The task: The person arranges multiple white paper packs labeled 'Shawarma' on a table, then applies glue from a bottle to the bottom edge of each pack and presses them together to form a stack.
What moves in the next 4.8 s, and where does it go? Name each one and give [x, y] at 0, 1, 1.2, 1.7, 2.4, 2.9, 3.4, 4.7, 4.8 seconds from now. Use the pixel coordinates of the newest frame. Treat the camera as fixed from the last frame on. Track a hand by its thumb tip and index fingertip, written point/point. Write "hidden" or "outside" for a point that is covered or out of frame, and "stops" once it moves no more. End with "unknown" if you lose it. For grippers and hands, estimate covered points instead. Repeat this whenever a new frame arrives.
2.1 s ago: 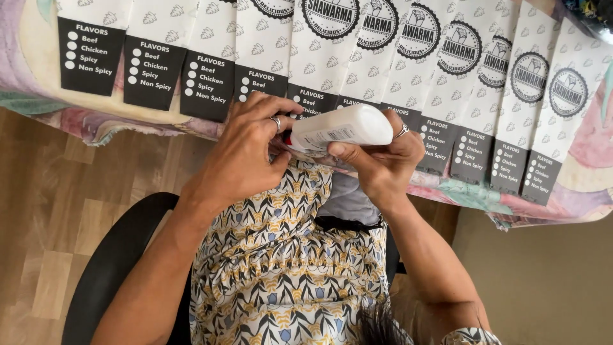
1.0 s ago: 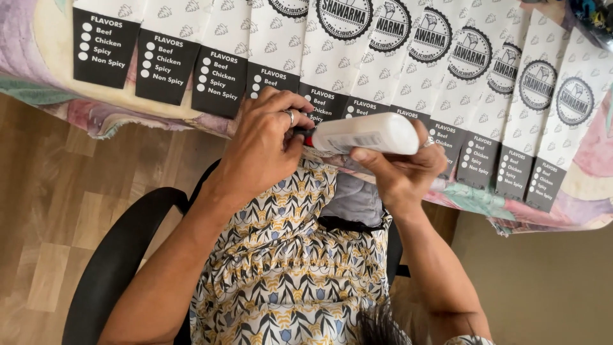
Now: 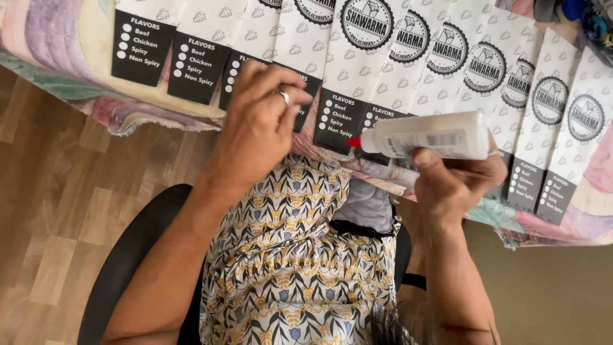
white glue bottle with red tip: [423, 137] [357, 121] [340, 117] [358, 122] [336, 118] [378, 114] [291, 94] [284, 93] [281, 87]
left hand: [303, 107]/[308, 98] [267, 141]/[287, 115] [271, 143]/[288, 115] [279, 131]/[284, 115] [261, 124]/[289, 114] [261, 104]/[276, 97] [235, 127]/[240, 94] [236, 114]/[238, 96] [224, 108]/[238, 96]
right hand: [419, 157]/[435, 147] [352, 137]/[366, 138] [338, 135]/[351, 137] [352, 140]/[380, 159] [334, 137]/[349, 143] [372, 135]/[389, 120] [284, 111]/[304, 103] [283, 110]/[294, 102] [280, 107]/[296, 110]

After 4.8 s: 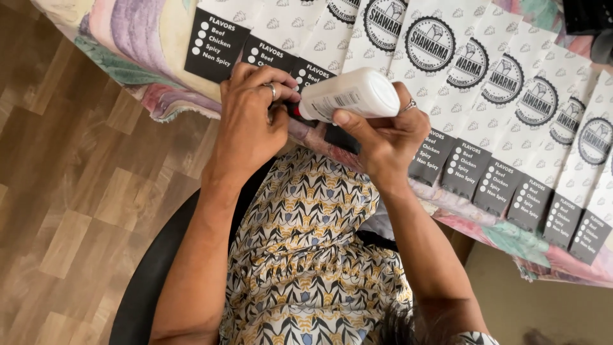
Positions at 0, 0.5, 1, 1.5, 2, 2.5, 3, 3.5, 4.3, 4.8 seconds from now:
white glue bottle with red tip: [347, 97] [339, 95] [390, 92] [308, 76] [312, 74] [326, 70] [314, 82] [314, 80] [311, 62] [226, 37]
left hand: [281, 109]/[297, 100] [274, 108]/[291, 109] [256, 74]/[262, 68] [245, 100]/[253, 75] [241, 108]/[252, 78] [253, 99]/[252, 78] [240, 88]/[249, 78] [234, 84]/[252, 73] [199, 62]/[195, 56] [190, 84]/[195, 51]
right hand: [342, 116]/[358, 120] [331, 113]/[353, 92] [385, 109]/[403, 101] [302, 92]/[315, 79] [307, 93]/[319, 80] [317, 89]/[335, 64] [311, 100]/[331, 75] [313, 100]/[324, 81] [308, 82]/[323, 63] [225, 57]/[236, 32]

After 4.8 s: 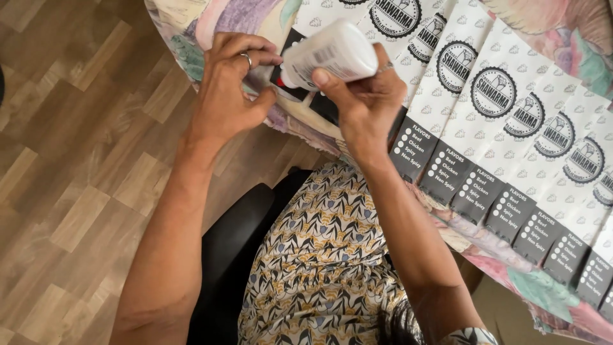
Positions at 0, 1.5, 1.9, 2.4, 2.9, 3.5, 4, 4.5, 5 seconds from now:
white glue bottle with red tip: [328, 58] [328, 56] [339, 62] [471, 102] outside outside stops
left hand: [268, 90]/[280, 61] [263, 75]/[280, 65] [255, 68]/[281, 63] [256, 75]/[278, 70] [468, 150]/[493, 144] [607, 307]/outside [600, 301]/[598, 296] [596, 288]/[603, 284] outside
right hand: [317, 73]/[331, 53] [318, 73]/[333, 57] [329, 80]/[346, 58] [477, 115]/[475, 110] outside outside outside outside outside

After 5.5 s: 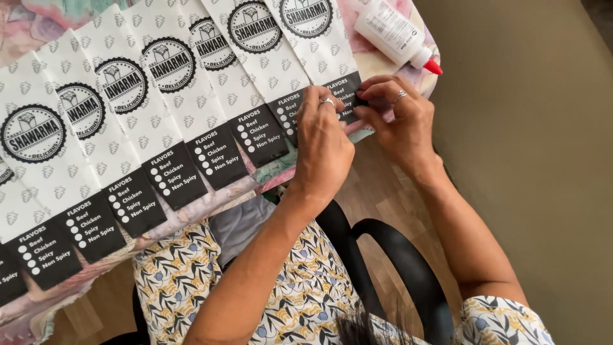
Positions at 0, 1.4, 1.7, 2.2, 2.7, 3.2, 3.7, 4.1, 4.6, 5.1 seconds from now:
shawarma paper pack: [317, 40] [330, 44] stops
shawarma paper pack: [268, 56] [274, 59] [275, 62] [272, 64] [273, 61] [281, 58] stops
shawarma paper pack: [226, 75] [226, 75] [226, 75] [226, 75] [226, 75] [228, 82] [235, 87] [233, 87] [229, 89] [226, 92]
left hand: [345, 121]/[342, 115] [303, 138]/[297, 144] [301, 141]/[291, 139] [302, 139]/[293, 131] [298, 142]/[301, 134] [266, 179]/[258, 162] [269, 173]/[269, 174] [267, 167]/[252, 170] [272, 157]/[252, 150] [260, 169]/[260, 154]
right hand: [354, 103]/[363, 99] [319, 127]/[329, 130] [304, 131]/[320, 119] [317, 119]/[319, 119] [330, 111]/[313, 117] [280, 161]/[266, 152] [286, 160]/[285, 159] [279, 150]/[282, 144] [277, 145]/[276, 142] [283, 142]/[277, 140]

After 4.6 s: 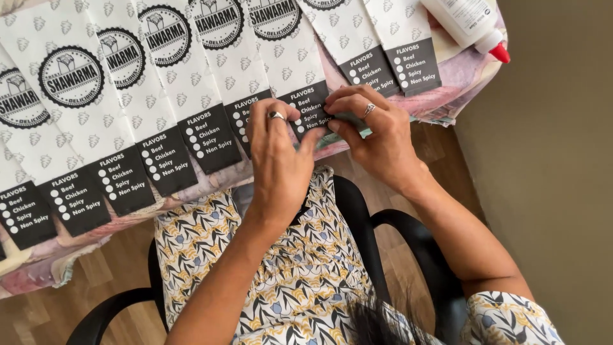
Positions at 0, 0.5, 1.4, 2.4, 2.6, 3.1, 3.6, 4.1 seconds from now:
shawarma paper pack: [231, 58] [231, 58] [247, 66] [244, 67] [239, 65] [238, 67] [251, 54] [251, 54]
shawarma paper pack: [182, 72] [182, 72] [182, 72] [182, 72] [182, 72] [182, 72] [182, 72] [207, 90]
left hand: [316, 130]/[299, 120] [303, 141]/[307, 125] [277, 169]/[274, 165] [261, 158]/[252, 148] [278, 149]/[256, 142] [263, 160]/[268, 150] [222, 187]/[208, 169] [241, 192]/[232, 182]
right hand: [326, 118]/[328, 114] [332, 115]/[328, 112] [297, 157]/[291, 153] [286, 139]/[282, 136] [285, 138]/[280, 135] [292, 135]/[291, 130] [269, 154]/[255, 145] [268, 185]/[261, 178]

